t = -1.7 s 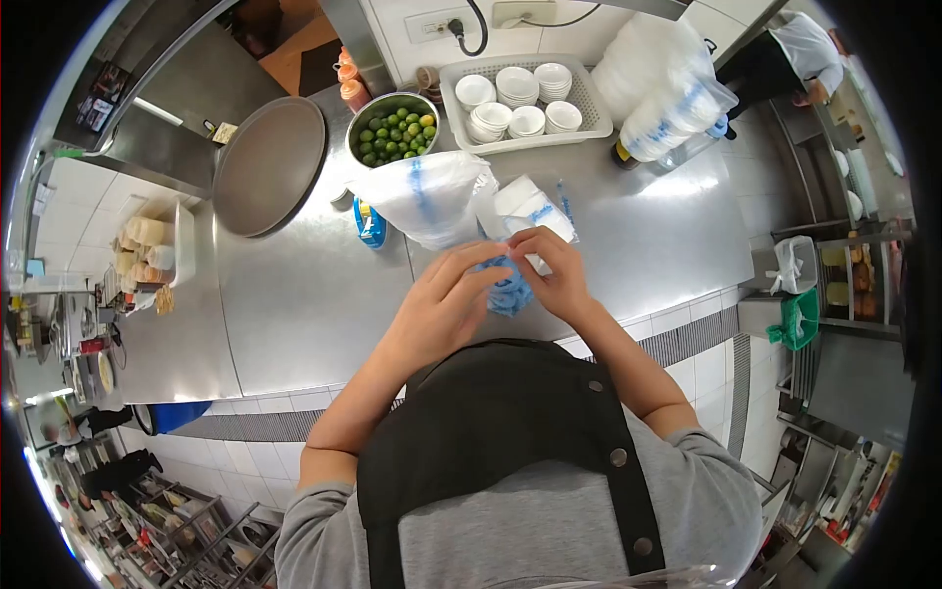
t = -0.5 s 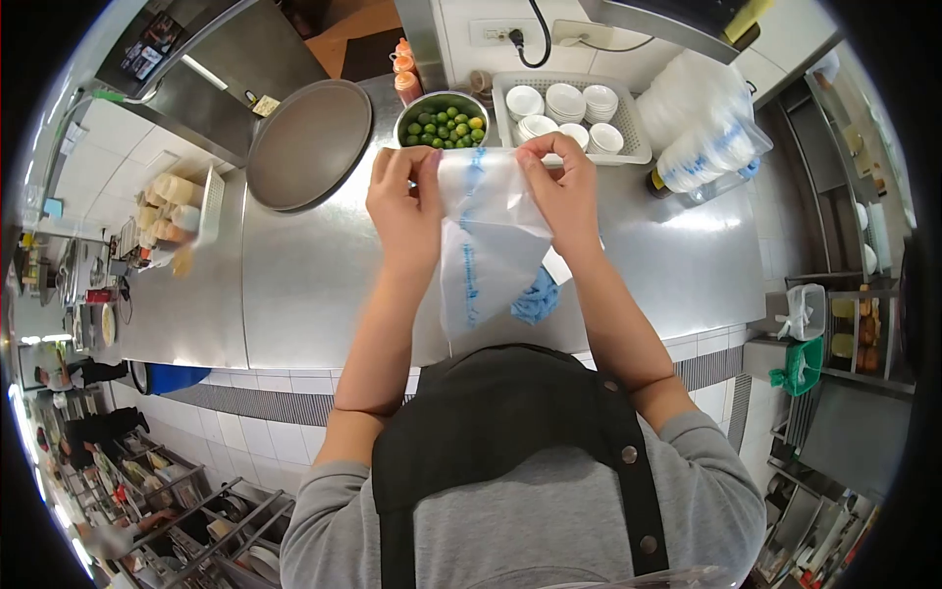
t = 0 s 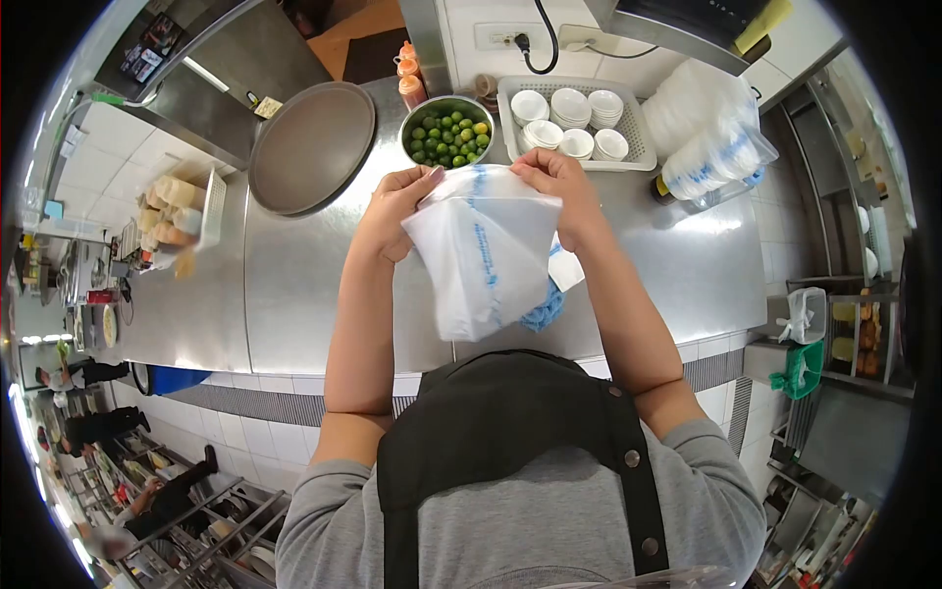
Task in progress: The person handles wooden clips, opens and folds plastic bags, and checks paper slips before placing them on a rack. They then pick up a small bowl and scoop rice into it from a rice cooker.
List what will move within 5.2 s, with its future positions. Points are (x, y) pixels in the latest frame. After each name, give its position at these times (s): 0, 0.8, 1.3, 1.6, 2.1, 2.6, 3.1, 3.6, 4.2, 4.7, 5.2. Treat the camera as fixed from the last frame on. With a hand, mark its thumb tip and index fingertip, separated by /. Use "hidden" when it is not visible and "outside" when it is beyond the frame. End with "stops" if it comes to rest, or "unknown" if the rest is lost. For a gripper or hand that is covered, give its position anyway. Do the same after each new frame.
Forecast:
clear plastic bag with blue print: (483, 214) (492, 196) (485, 203) (479, 195) stops
clear plastic bag with blue print: (483, 287) (496, 240) (493, 254) (522, 257) (529, 275) (512, 295) (498, 320) (495, 307) (456, 332) (469, 353) (455, 340)
left hand: (439, 173)/(448, 182) (462, 221)/(462, 202) (471, 234)/(461, 211) (466, 220)/(445, 195) (492, 318)/(446, 269) (494, 305)/(485, 285) (489, 305)/(476, 297) (487, 329)/(499, 317) (418, 352)/(413, 347) (450, 337)/(445, 334) (413, 321)/(411, 321)
right hand: (513, 168)/(513, 173) (498, 229)/(504, 198) (492, 227)/(506, 160) (495, 232)/(507, 172) (529, 285)/(528, 267) (527, 302)/(528, 280) (533, 273)/(535, 268) (504, 291)/(514, 282) (454, 268)/(469, 272) (441, 298)/(458, 296) (498, 260)/(509, 259)

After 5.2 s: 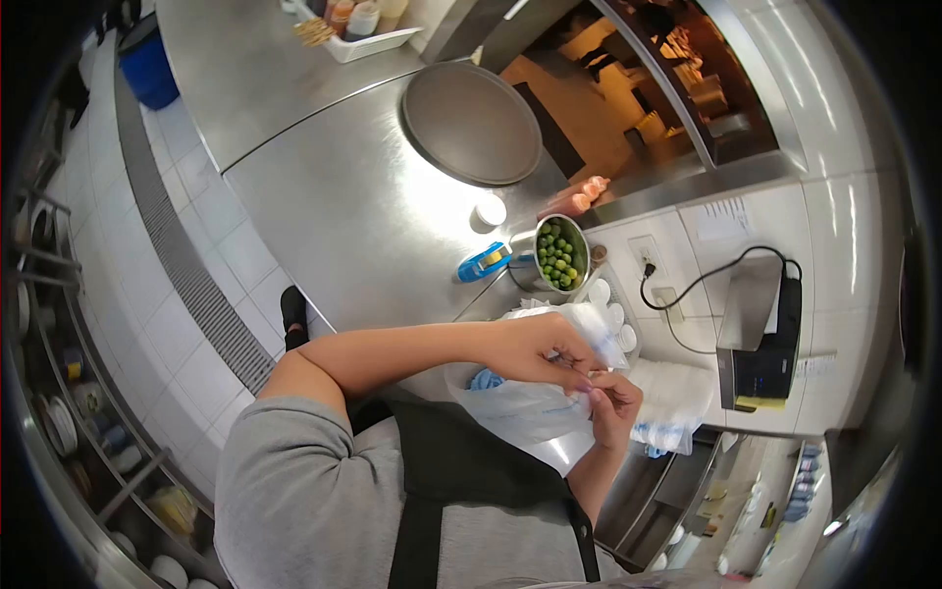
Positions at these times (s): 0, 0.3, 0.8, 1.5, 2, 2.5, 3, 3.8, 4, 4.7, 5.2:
clear plastic bag with blue print: (530, 405) (587, 400) (618, 385) (595, 344) (649, 367) (667, 372) (637, 361) stops
clear plastic bag with blue print: hidden hidden hidden hidden hidden hidden (580, 402) (560, 391) (569, 392) (566, 414) (592, 425)
left hand: (580, 388)/(567, 383) (603, 355)/(600, 351) (603, 321)/(595, 315) (542, 303)/(535, 309) (598, 325)/(594, 317) (609, 314)/(613, 299) (577, 323)/(571, 302) (504, 389)/(505, 386) (528, 407)/(538, 400) (563, 402)/(569, 385) (567, 403)/(589, 411)
right hand: (593, 388)/(594, 392) (629, 378)/(628, 383) (620, 355)/(617, 360) (564, 346)/(562, 335) (556, 352)/(578, 336) (572, 354)/(619, 338) (552, 343)/(593, 331) (547, 405)/(550, 403) (557, 411)/(562, 408) (579, 419)/(581, 410) (583, 412)/(582, 410)

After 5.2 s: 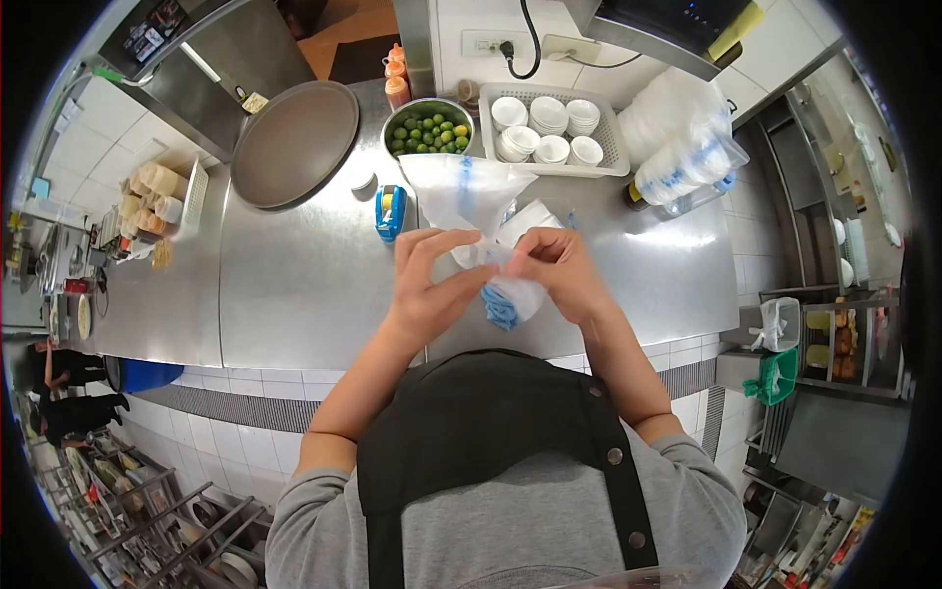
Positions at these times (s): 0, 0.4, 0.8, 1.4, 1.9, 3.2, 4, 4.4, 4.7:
clear plastic bag with blue print: (505, 280) (523, 277) (497, 286) (468, 244) (464, 232) (484, 321) (458, 205) (478, 195) (472, 193)
clear plastic bag with blue print: hidden hidden hidden hidden hidden (418, 356) (500, 277) (454, 250) (457, 255)
left hand: (477, 276)/(493, 266) (494, 291)/(508, 280) (453, 263)/(462, 255) (458, 246)/(419, 206) (357, 208)/(363, 207) (433, 280)/(429, 281) (429, 169)/(433, 172) (417, 195)/(414, 193) (450, 199)/(433, 167)
right hand: (510, 264)/(512, 261) (562, 224)/(565, 208) (539, 300)/(527, 276) (508, 285)/(507, 263) (548, 237)/(552, 233) (568, 301)/(573, 292) (509, 165)/(506, 168) (511, 189)/(505, 174) (462, 221)/(482, 151)

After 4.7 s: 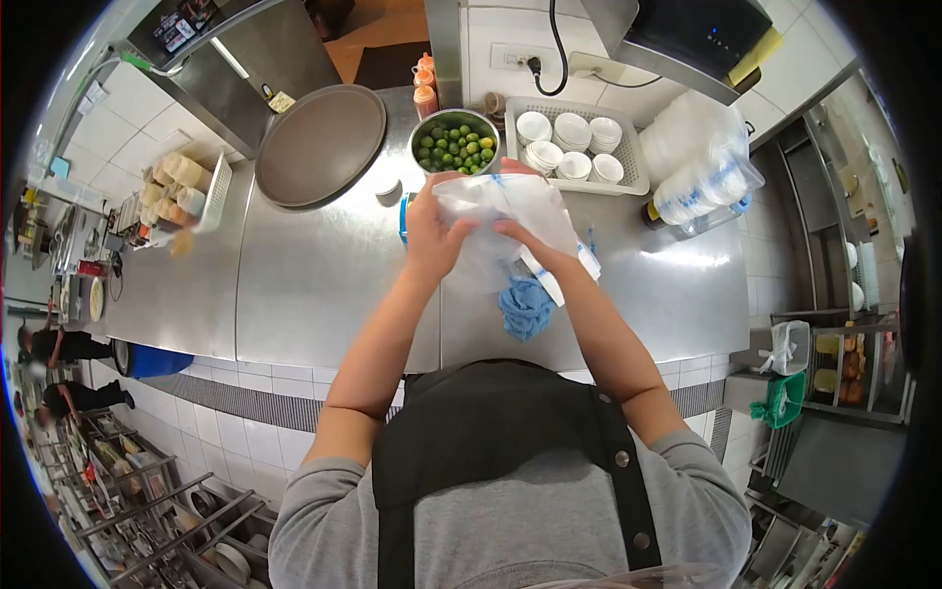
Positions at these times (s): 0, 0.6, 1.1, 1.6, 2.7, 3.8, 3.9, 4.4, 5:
clear plastic bag with blue print: (478, 269) (478, 269) (478, 269) (475, 303) (507, 307) (512, 209) stops
left hand: (478, 210)/(463, 178) (460, 205)/(449, 179) (475, 220)/(461, 203) (451, 252)/(452, 252) (477, 294)/(480, 278) (480, 206)/(480, 197) (464, 208)/(465, 201) (455, 214)/(464, 186) (462, 207)/(468, 178)
right hand: (487, 232)/(510, 165) (487, 234)/(518, 168) (490, 241)/(519, 196) (487, 292)/(488, 284) (534, 280)/(543, 281) (532, 208)/(527, 206) (536, 213)/(530, 205) (495, 237)/(516, 185) (480, 240)/(524, 187)

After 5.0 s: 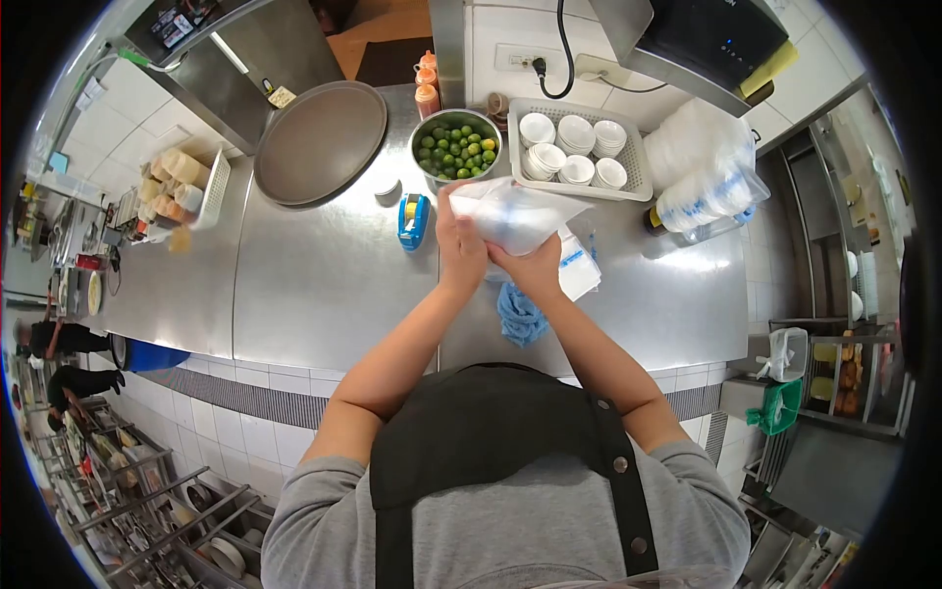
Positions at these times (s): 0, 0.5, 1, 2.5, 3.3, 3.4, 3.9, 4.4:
clear plastic bag with blue print: (515, 215) (500, 212) (511, 205) (490, 224) (505, 220) stops
clear plastic bag with blue print: (575, 267) (575, 267) (575, 267) (575, 267) (556, 263) (556, 260) (564, 253) (528, 283)
left hand: (462, 216)/(469, 184) (459, 216)/(459, 187) (474, 190)/(473, 189) (500, 259)/(465, 215) (496, 262)/(467, 225) (484, 272)/(457, 242) (494, 340)/(488, 329) (507, 369)/(495, 302)
right hand: (480, 248)/(526, 194) (505, 249)/(539, 206) (511, 225)/(530, 203) (503, 315)/(516, 308) (558, 282)/(562, 279) (557, 279)/(562, 276) (557, 268)/(560, 267) (491, 341)/(499, 347)

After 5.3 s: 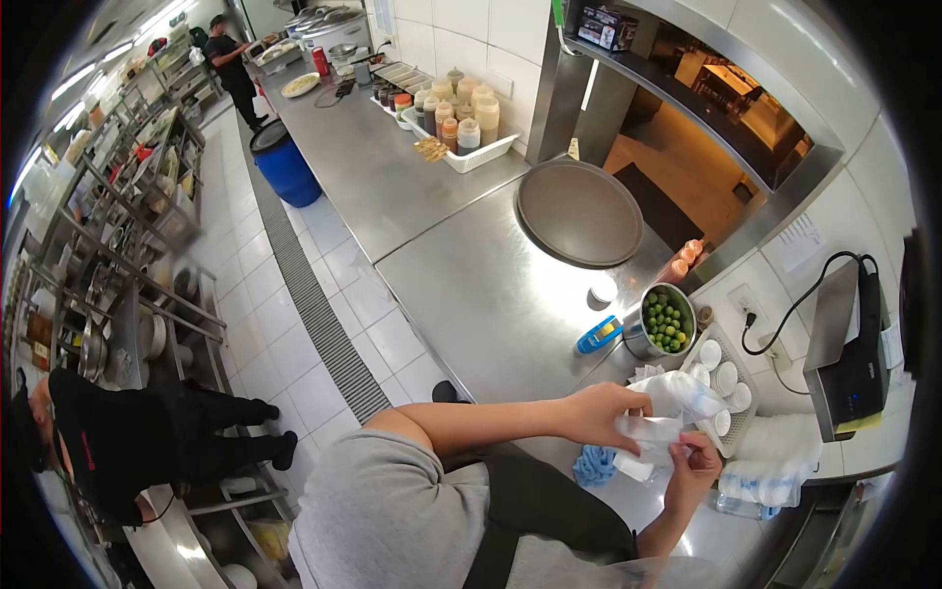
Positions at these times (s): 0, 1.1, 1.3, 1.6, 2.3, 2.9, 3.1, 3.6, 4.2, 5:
clear plastic bag with blue print: (652, 437) (666, 433) (731, 437) (761, 465) (775, 493) (706, 442) (684, 427) (683, 403) (700, 402) (694, 406)
left hand: (639, 442)/(641, 419) (661, 425)/(673, 411) (653, 451)/(660, 443) (641, 456)/(641, 456) (684, 474)/(684, 457) (688, 384)/(692, 382) (682, 370)/(678, 369) (649, 370)/(645, 373) (662, 382)/(666, 371) (651, 397)/(650, 360)
right hand: (668, 449)/(681, 439) (696, 429)/(696, 423) (718, 421)/(730, 416) (788, 449)/(784, 448) (723, 474)/(737, 465) (724, 415)/(721, 420) (718, 394)/(716, 396) (669, 415)/(676, 401) (644, 411)/(692, 397) (647, 415)/(690, 396)

